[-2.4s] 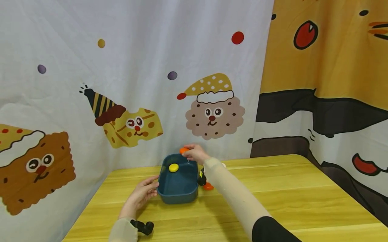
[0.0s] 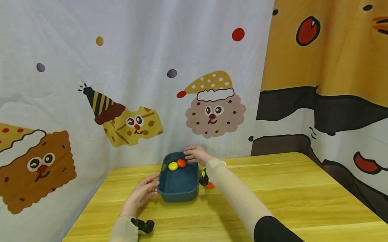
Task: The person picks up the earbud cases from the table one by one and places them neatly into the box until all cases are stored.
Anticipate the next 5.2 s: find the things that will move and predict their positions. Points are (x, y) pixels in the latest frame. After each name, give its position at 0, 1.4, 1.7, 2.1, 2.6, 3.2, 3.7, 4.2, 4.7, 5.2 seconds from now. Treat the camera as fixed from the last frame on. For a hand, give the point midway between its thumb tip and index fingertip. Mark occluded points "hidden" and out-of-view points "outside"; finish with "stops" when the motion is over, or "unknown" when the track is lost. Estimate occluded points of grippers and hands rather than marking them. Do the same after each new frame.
right hand: (185, 151) (218, 157) (222, 163) (224, 167) (222, 171) (220, 175) stops

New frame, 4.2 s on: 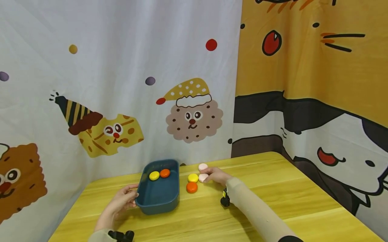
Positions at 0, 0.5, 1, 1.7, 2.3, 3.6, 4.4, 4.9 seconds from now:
pale pink earbud case: (203, 177) (203, 177) (203, 175) (208, 170) (210, 168) (207, 161) (202, 157) (198, 155)
right hand: (203, 178) (203, 179) (202, 177) (207, 172) (210, 169) (206, 162) (201, 158) (197, 155)

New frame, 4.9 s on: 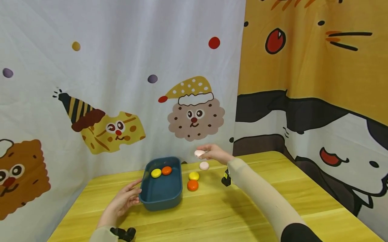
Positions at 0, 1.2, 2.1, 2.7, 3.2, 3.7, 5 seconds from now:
pale pink earbud case: (199, 153) (189, 150) (178, 151) (173, 153) (167, 154) (163, 156) (158, 159)
right hand: (199, 154) (188, 151) (177, 152) (171, 153) (165, 155) (160, 156) (157, 159)

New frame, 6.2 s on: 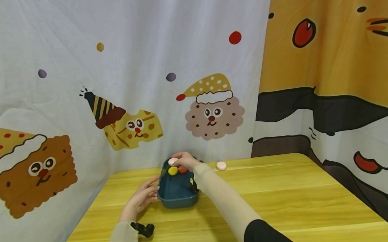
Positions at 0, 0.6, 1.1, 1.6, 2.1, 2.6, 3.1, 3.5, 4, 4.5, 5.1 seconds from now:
pale pink earbud case: (173, 161) (173, 165) (173, 165) (172, 180) stops
right hand: (172, 162) (171, 165) (171, 166) (171, 165) (171, 164) (171, 161) (177, 152) (193, 148) (212, 150) (222, 155) (222, 163)

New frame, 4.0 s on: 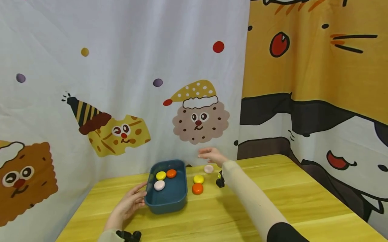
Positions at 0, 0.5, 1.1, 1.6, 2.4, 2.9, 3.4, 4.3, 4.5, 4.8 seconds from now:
right hand: (199, 154) (209, 158) (209, 165) stops

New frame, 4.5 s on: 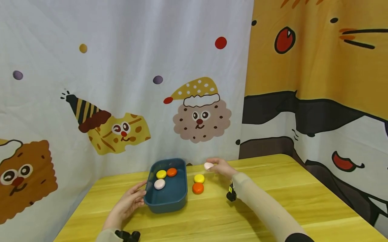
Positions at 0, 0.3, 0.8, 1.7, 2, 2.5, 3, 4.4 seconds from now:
pale pink earbud case: (209, 165) (209, 166) (210, 163) (209, 161) (208, 159) (207, 158) (205, 157) (191, 154)
right hand: (208, 166) (208, 166) (209, 165) (208, 162) (207, 161) (206, 159) (204, 158) (190, 155)

